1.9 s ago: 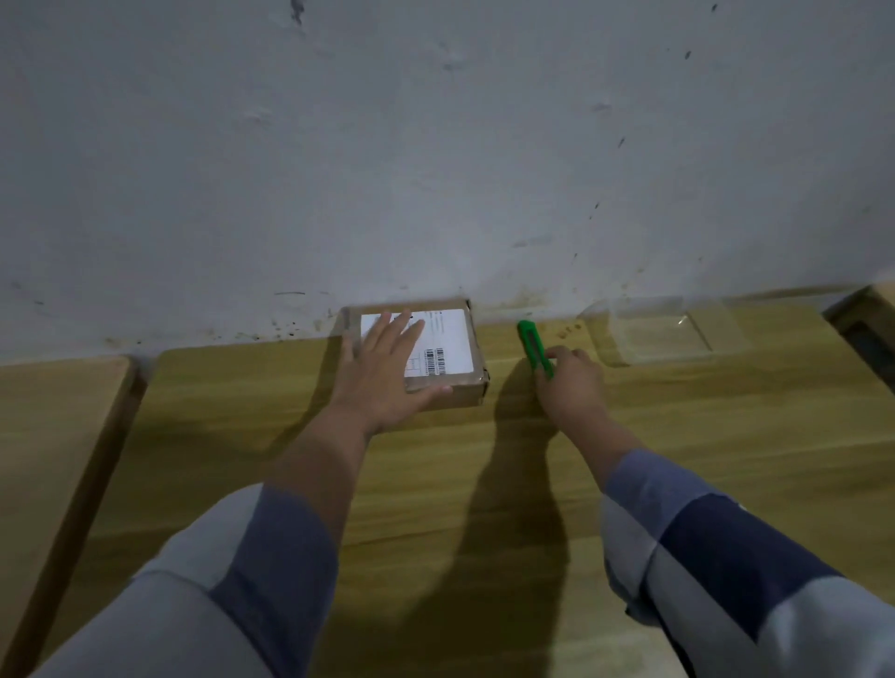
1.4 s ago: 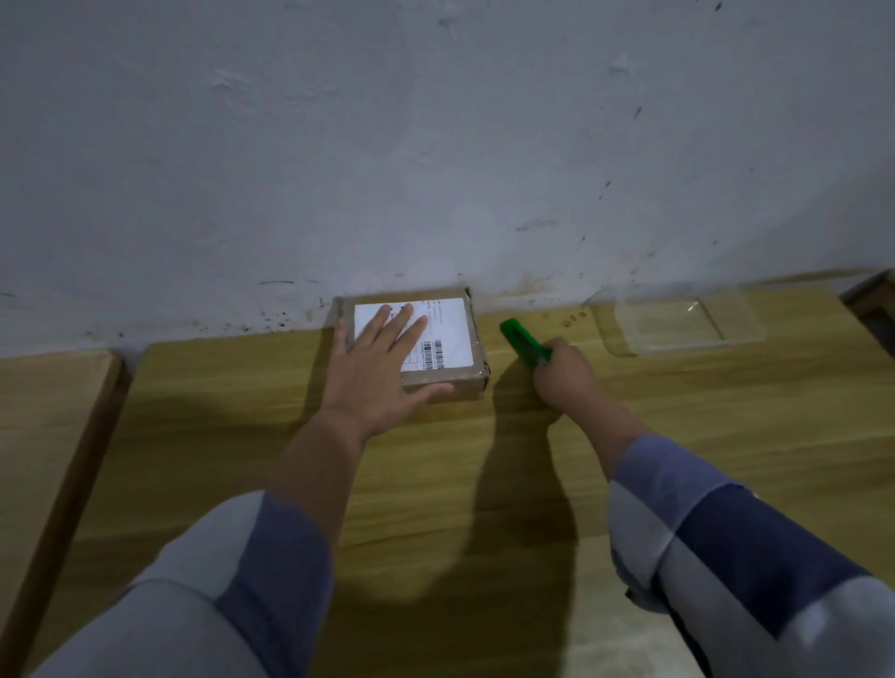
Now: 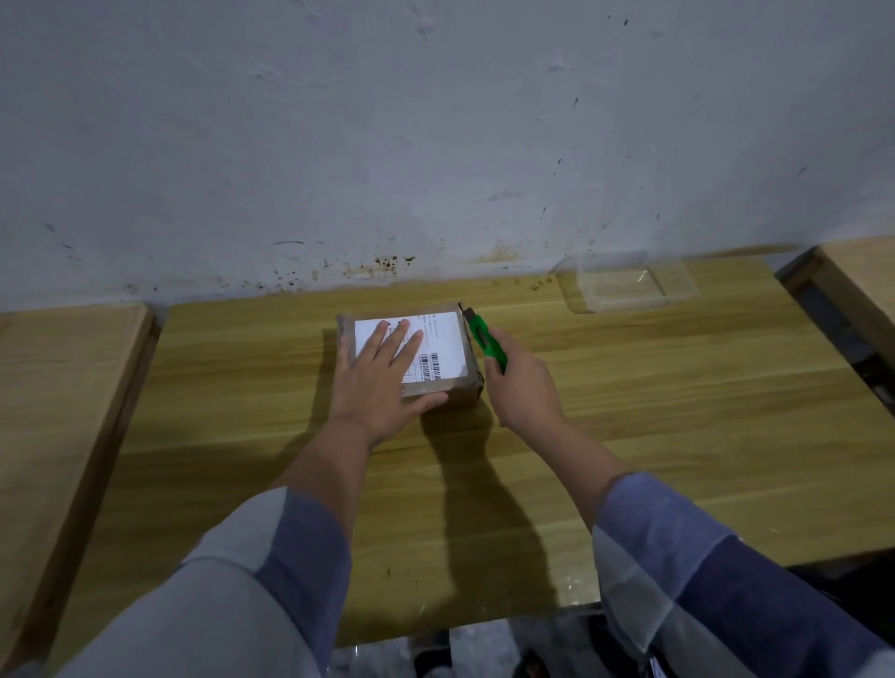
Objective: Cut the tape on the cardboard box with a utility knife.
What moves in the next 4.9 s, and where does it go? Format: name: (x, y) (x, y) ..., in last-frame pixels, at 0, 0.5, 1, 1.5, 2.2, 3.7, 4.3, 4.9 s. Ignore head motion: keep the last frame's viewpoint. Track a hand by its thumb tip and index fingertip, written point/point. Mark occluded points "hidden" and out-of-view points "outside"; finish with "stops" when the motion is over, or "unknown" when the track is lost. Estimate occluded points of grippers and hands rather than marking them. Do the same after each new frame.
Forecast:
cardboard box with white label: (408, 358) (407, 358) (407, 354) (408, 357) (407, 354) (418, 376) stops
green utility knife: (494, 351) (489, 351) (503, 386) (510, 413) (533, 397) (509, 385) (510, 393) (514, 403)
left hand: (448, 392)/(419, 323) (445, 389)/(419, 324) (447, 389)/(417, 321) (449, 393)/(419, 325) (452, 388)/(415, 322) (470, 390)/(406, 343) (493, 431)/(455, 360) (472, 433)/(451, 358)
right hand: (491, 356)/(494, 319) (486, 355)/(487, 319) (502, 392)/(494, 354) (507, 421)/(501, 375) (532, 413)/(546, 364) (511, 385)/(509, 357) (513, 383)/(511, 358) (516, 394)/(508, 365)

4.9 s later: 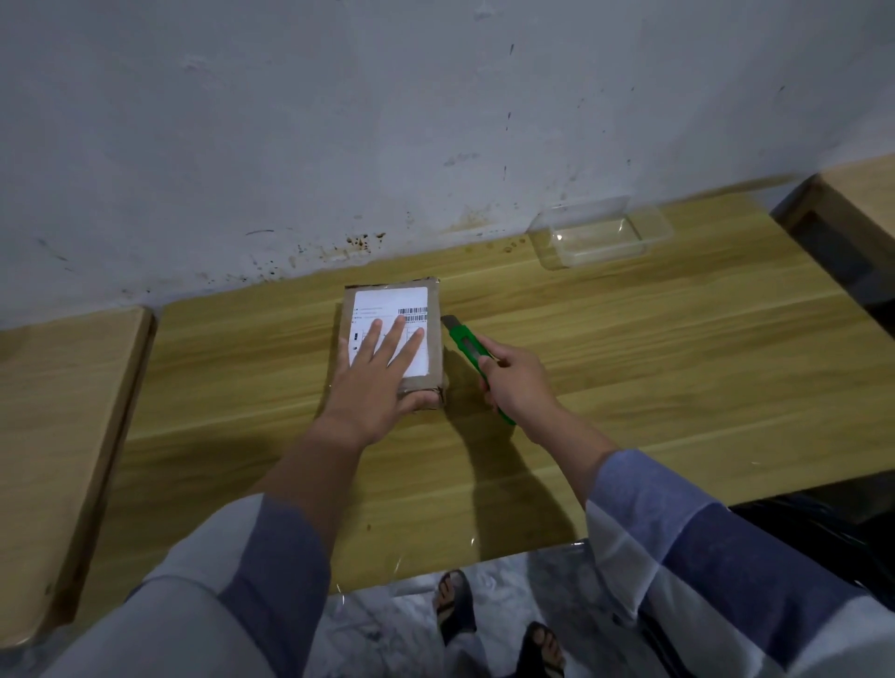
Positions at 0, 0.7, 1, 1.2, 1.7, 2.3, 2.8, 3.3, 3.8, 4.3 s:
green utility knife: (480, 362) (485, 394) (491, 409) (495, 417) (529, 400) (497, 384) (473, 347) (474, 343) (470, 340) (466, 339)
left hand: (439, 394)/(419, 325) (441, 393)/(420, 325) (443, 389)/(419, 325) (443, 390)/(420, 325) (458, 365)/(419, 319) (448, 330)/(407, 291) (445, 337)/(407, 295) (437, 313)/(401, 280) (435, 311)/(402, 282) (422, 303)/(404, 277)
right hand: (482, 353)/(474, 327) (494, 387)/(481, 362) (500, 407)/(484, 379) (505, 416)/(489, 388) (532, 394)/(522, 368) (500, 378)/(493, 359) (476, 340)/(472, 315) (478, 338)/(475, 311) (473, 334)/(469, 310) (470, 330)/(463, 307)

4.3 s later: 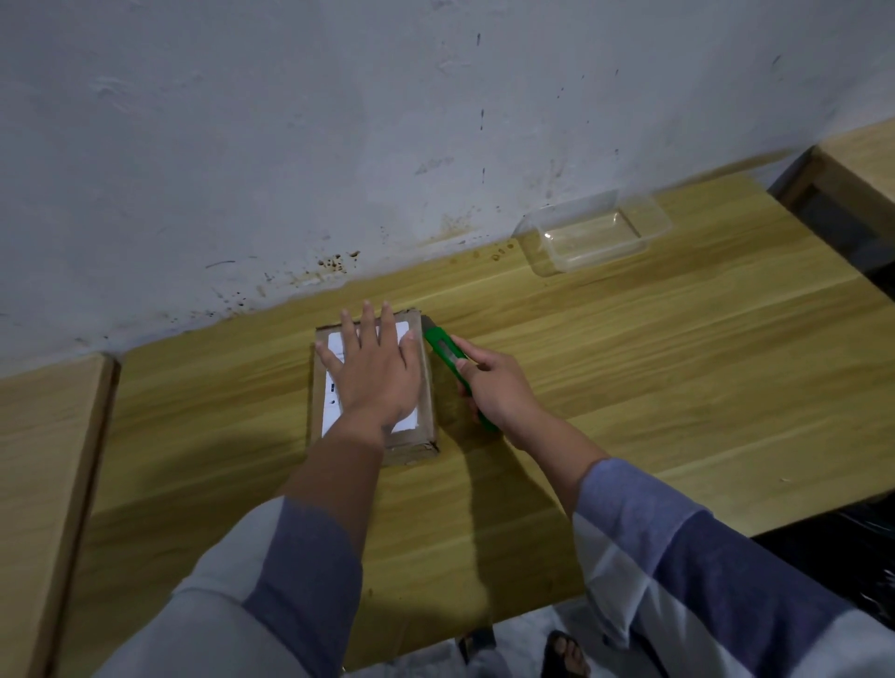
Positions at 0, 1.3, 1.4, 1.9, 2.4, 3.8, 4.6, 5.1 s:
cardboard box with white label: (372, 386) (371, 381) (371, 381) (373, 381) (374, 380) (395, 352) stops
green utility knife: (457, 366) (473, 413) (472, 416) (479, 424) (478, 444) (429, 392) (369, 422) (374, 420)
left hand: (405, 329)/(383, 300) (410, 327)/(382, 300) (410, 327)/(381, 300) (408, 364)/(399, 326) (413, 376)/(405, 339) (408, 420)/(336, 352) (372, 432)/(337, 362) (398, 434)/(358, 343)
right hand: (461, 357)/(451, 329) (476, 411)/(458, 380) (476, 413)/(458, 382) (480, 413)/(462, 387) (483, 441)/(467, 409) (458, 388)/(440, 370) (418, 408)/(388, 397) (416, 398)/(383, 385)

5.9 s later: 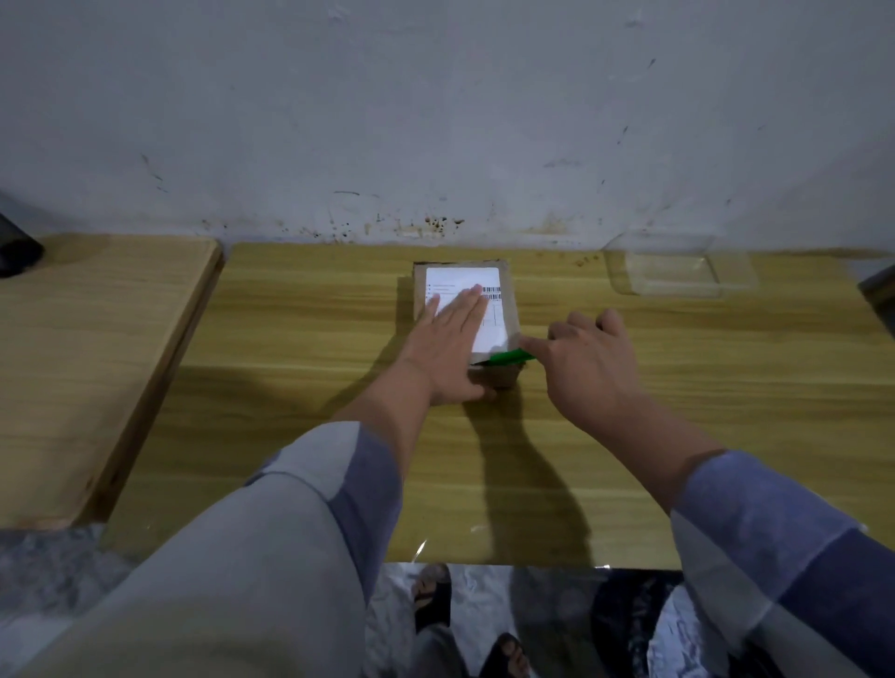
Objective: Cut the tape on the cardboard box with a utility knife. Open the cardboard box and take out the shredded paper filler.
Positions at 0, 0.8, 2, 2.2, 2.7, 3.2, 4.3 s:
cardboard box with white label: (464, 320) (450, 318) (450, 318) (446, 314) (459, 345) (452, 377) (449, 332)
green utility knife: (522, 355) (611, 361) (568, 287) (570, 298) stops
left hand: (493, 385)/(483, 292) (497, 380)/(485, 295) (488, 341)/(469, 282) (488, 341)/(469, 283) (482, 362)/(469, 308) (428, 396)/(382, 336) (429, 386)/(375, 311)
right hand: (555, 348)/(513, 323) (619, 366)/(611, 351) (561, 280)/(576, 267) (495, 253)/(495, 241) (525, 315)/(524, 294) (493, 424)/(523, 370) (506, 249)/(515, 207)

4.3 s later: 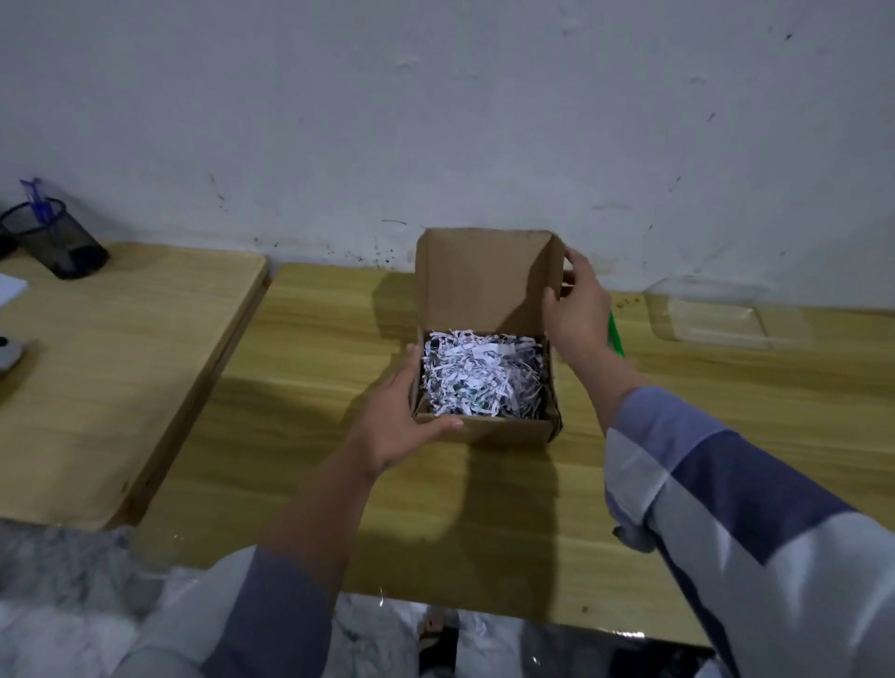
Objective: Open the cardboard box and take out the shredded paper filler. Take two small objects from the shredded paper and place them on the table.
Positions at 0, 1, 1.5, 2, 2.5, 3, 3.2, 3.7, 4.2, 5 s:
cardboard box with white label: (485, 366) (474, 349) stops
bunch of white shredded paper: (482, 375) (468, 369) (469, 376) (467, 377) (472, 340) (629, 344) (680, 426) (707, 467) (703, 481) (693, 484)
left hand: (464, 421)/(415, 340) (457, 403)/(460, 323) (449, 398)/(465, 338) (449, 408)/(466, 338) (458, 364)/(476, 301) (608, 369)/(630, 298) (648, 442)/(674, 373) (663, 460)/(708, 391) (705, 469)/(688, 448) (677, 455)/(662, 419)
right hand: (552, 289)/(563, 248) (474, 402)/(485, 331) (475, 402)/(486, 347) (470, 404)/(483, 346) (471, 368)/(482, 308) (633, 382)/(641, 310) (677, 460)/(684, 385) (709, 507)/(721, 425) (730, 455)/(724, 440) (690, 437)/(679, 406)

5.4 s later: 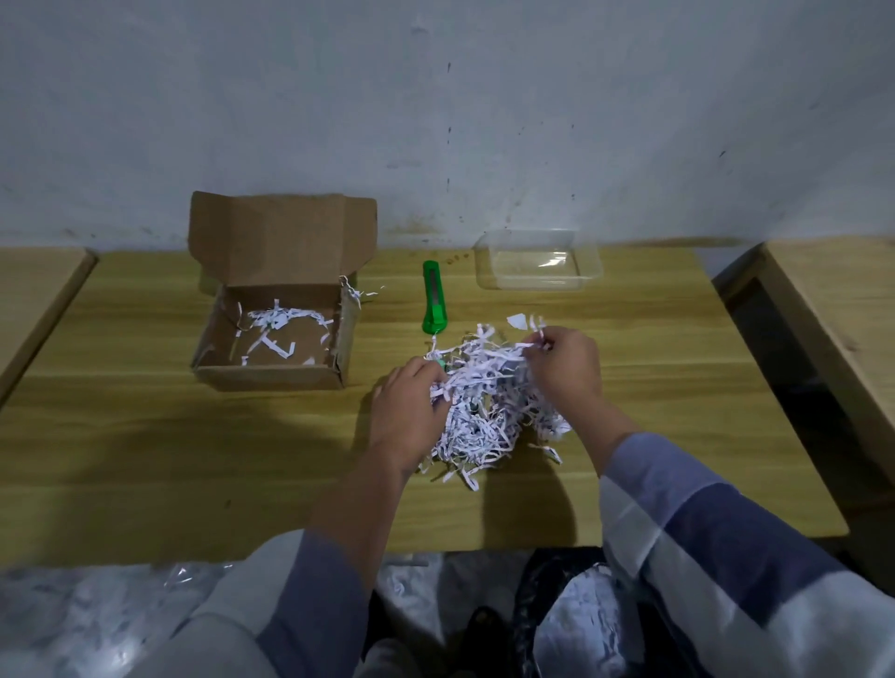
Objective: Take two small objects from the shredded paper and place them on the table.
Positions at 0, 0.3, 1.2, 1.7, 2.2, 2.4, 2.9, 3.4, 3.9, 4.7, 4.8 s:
bunch of white shredded paper: (484, 401) (489, 401) (486, 413) (500, 404) (500, 404) (500, 404) (503, 386) (509, 385) (491, 396) (494, 406) (495, 407)
small packaged teal bottle: hidden hidden (479, 350) (490, 311) (512, 299) (552, 295) (612, 330) (634, 348) (627, 359) stops
small packaged teal bottle: hidden hidden (436, 371) (436, 371) (436, 371) (436, 371) (436, 371) (436, 371) (436, 371) (455, 378) (457, 357)
left hand: (442, 395)/(443, 383) (444, 391)/(444, 366) (464, 408)/(457, 387) (507, 332)/(490, 310) (497, 344)/(495, 323) (472, 334)/(487, 327) (523, 391)/(523, 347) (531, 393)/(527, 347) (439, 389)/(435, 355) (448, 422)/(432, 376) (451, 420)/(434, 377)
right hand: (535, 348)/(527, 344) (525, 359)/(529, 346) (482, 329)/(487, 346) (509, 280)/(505, 272) (532, 280)/(523, 279) (573, 273)/(560, 273) (592, 331)/(611, 322) (614, 349)/(644, 337) (468, 370)/(449, 370) (434, 340)/(455, 354) (447, 314)/(464, 311)

